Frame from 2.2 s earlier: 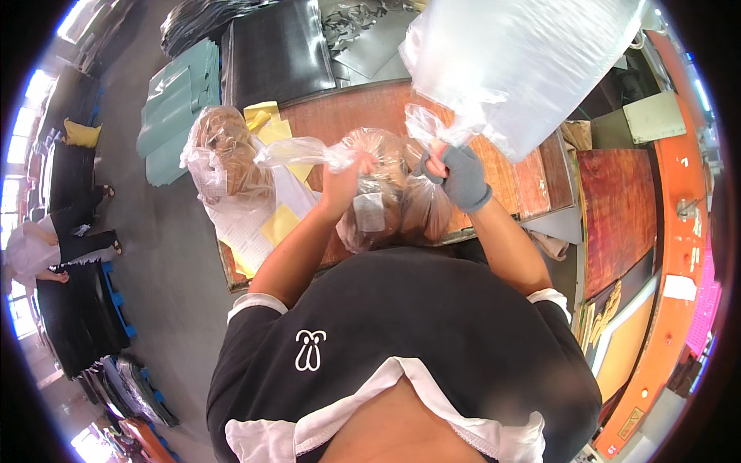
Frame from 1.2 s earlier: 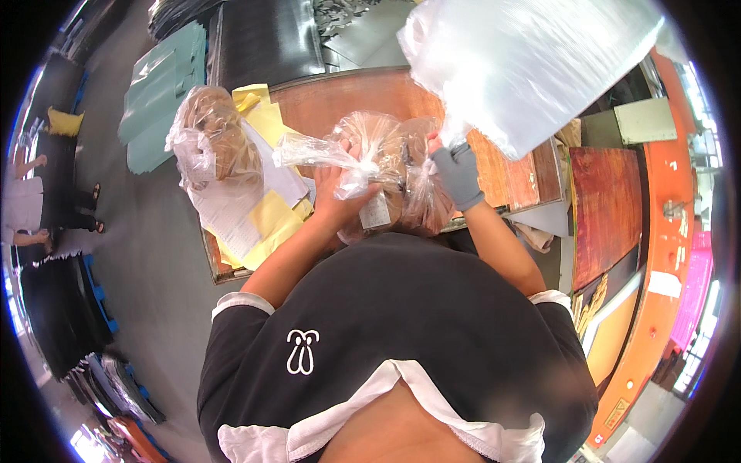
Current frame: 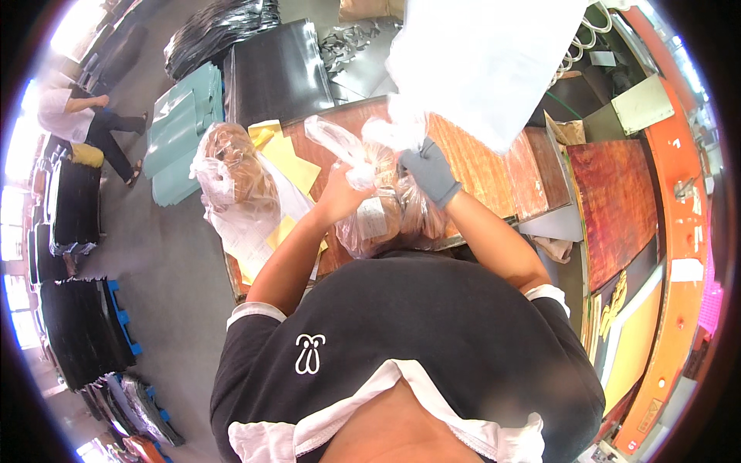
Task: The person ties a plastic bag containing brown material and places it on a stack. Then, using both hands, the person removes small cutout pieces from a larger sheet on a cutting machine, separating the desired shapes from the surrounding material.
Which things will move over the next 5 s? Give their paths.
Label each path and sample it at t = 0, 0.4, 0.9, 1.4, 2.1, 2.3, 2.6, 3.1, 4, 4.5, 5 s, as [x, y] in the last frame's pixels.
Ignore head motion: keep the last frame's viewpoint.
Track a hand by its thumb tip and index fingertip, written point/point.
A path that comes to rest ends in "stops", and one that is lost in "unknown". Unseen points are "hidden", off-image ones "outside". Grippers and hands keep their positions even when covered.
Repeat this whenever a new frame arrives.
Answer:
left hand: [372, 183]/[372, 170] [375, 187]/[373, 167] [368, 181]/[367, 169] [364, 168]/[366, 161] [318, 141]/[330, 158] [328, 137]/[339, 163] [386, 169]/[385, 171] [419, 179]/[418, 161] [405, 185]/[414, 177] [406, 168]/[409, 151] [414, 174]/[410, 163]
right hand: [400, 155]/[396, 152] [380, 163]/[377, 155] [405, 152]/[402, 153] [437, 133]/[418, 128] [379, 171]/[384, 185] [385, 166]/[384, 178] [380, 153]/[376, 147] [369, 186]/[360, 168] [423, 176]/[420, 161] [414, 166]/[413, 151] [419, 145]/[407, 141]

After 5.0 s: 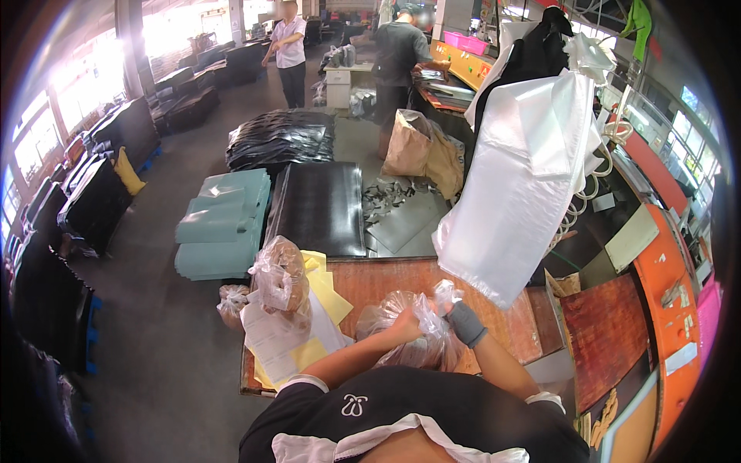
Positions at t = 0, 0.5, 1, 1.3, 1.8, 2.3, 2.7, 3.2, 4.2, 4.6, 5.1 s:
left hand: [435, 322]/[434, 314] [434, 330]/[436, 322] [423, 330]/[426, 318] [452, 318]/[456, 310] [435, 328]/[432, 324] [440, 329]/[443, 319] [442, 315]/[429, 334] [436, 329]/[439, 325] [435, 326]/[433, 318] [433, 324]/[442, 312] [431, 326]/[434, 311]
right hand: [444, 300]/[435, 296] [457, 288]/[455, 294] [463, 295]/[460, 301] [436, 325]/[434, 318] [441, 318]/[442, 319] [429, 323]/[431, 317] [439, 326]/[445, 316] [438, 345]/[440, 341] [438, 331]/[441, 328] [435, 326]/[432, 315] [434, 326]/[436, 322]

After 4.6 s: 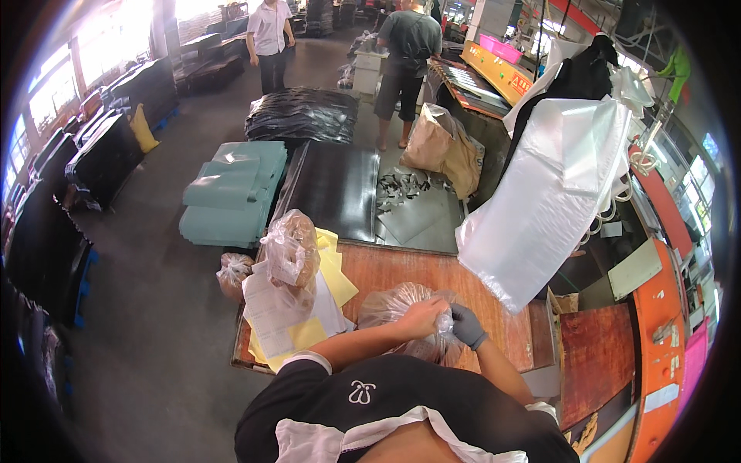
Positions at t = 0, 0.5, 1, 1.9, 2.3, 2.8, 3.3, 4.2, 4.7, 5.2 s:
left hand: [438, 319]/[448, 309] [436, 321]/[441, 306] [440, 316]/[446, 301] [435, 317]/[443, 312] [433, 321]/[439, 315] [432, 323]/[440, 320] [432, 323]/[441, 320] [441, 338]/[440, 328] [446, 342]/[437, 339] [441, 345]/[452, 328]
right hand: [439, 322]/[438, 310] [438, 322]/[440, 318] [438, 321]/[441, 316] [445, 319]/[437, 309] [444, 318]/[436, 311] [448, 308]/[441, 301] [439, 316]/[433, 312] [444, 312]/[440, 309] [441, 301]/[435, 302] [458, 310]/[457, 306]

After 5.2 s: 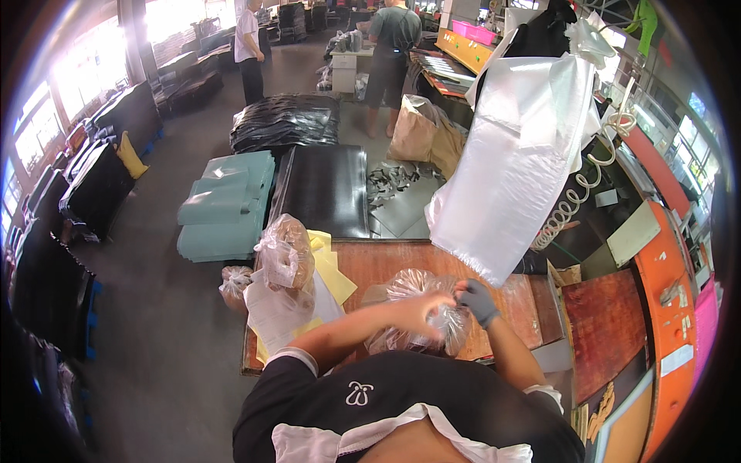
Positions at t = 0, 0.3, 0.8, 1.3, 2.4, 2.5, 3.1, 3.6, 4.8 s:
clear plastic bag of brown pieces: [417, 313] [418, 315] [420, 317] [428, 332] [204, 431] [203, 427] [207, 349] [233, 328] [230, 330]
left hand: [440, 329]/[450, 312] [439, 317]/[440, 297] [439, 323]/[436, 318] [447, 341]/[447, 337] [208, 447]/[210, 444] [206, 442]/[208, 439] [207, 355]/[208, 362] [238, 333]/[237, 335] [204, 374]/[207, 375]
right hand: [456, 293]/[455, 290] [476, 341]/[474, 341] [457, 364]/[455, 360] [447, 351]/[441, 350] [261, 348]/[262, 344] [254, 344]/[254, 340] [250, 325]/[252, 322] [251, 330]/[252, 326] [241, 380]/[244, 373]

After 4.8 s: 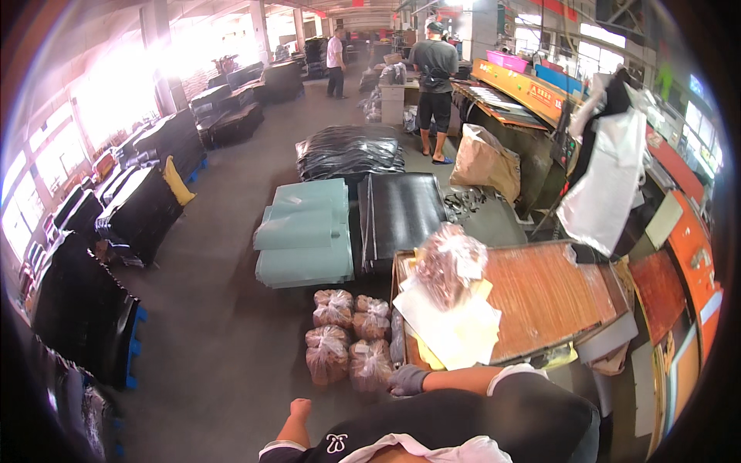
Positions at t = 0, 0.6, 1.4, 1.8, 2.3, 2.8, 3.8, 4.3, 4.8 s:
left hand: [310, 402]/[312, 403] [360, 431]/[359, 433] [370, 442]/[366, 442] [447, 378]/[445, 374] [464, 371]/[467, 356] [463, 369]/[467, 355] [585, 403]/[591, 397] [659, 349]/[655, 337] [655, 345]/[656, 336]
right hand: [393, 392]/[393, 385] [501, 449]/[504, 447] [505, 442]/[507, 443] [531, 411]/[531, 413] [533, 411]/[532, 415] [533, 415]/[534, 418] outside unknown

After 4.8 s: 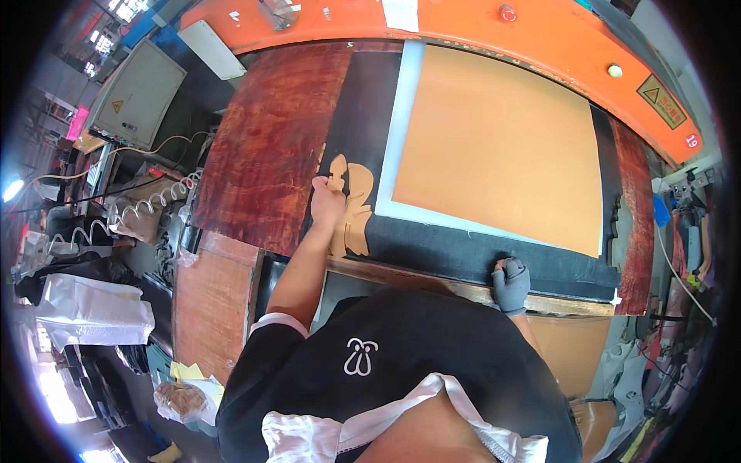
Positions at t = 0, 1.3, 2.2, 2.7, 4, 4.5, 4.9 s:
gray shaped cutting die: [623, 231] [623, 231] [614, 228] [621, 220] [434, 148] [438, 152] [430, 155]
small tan cutout pieces: [350, 206] [335, 147] stops
left hand: [336, 192]/[325, 181] [433, 193]/[430, 165] [399, 186]/[389, 161] [410, 180]/[396, 158] [414, 207]/[413, 197] [416, 115]/[409, 100] [419, 116]/[419, 102]
right hand: [498, 268]/[500, 268] [567, 231]/[583, 223] [604, 228]/[618, 225] [614, 216]/[626, 209] [466, 188]/[483, 165] [457, 203]/[468, 180] [444, 204]/[453, 193]

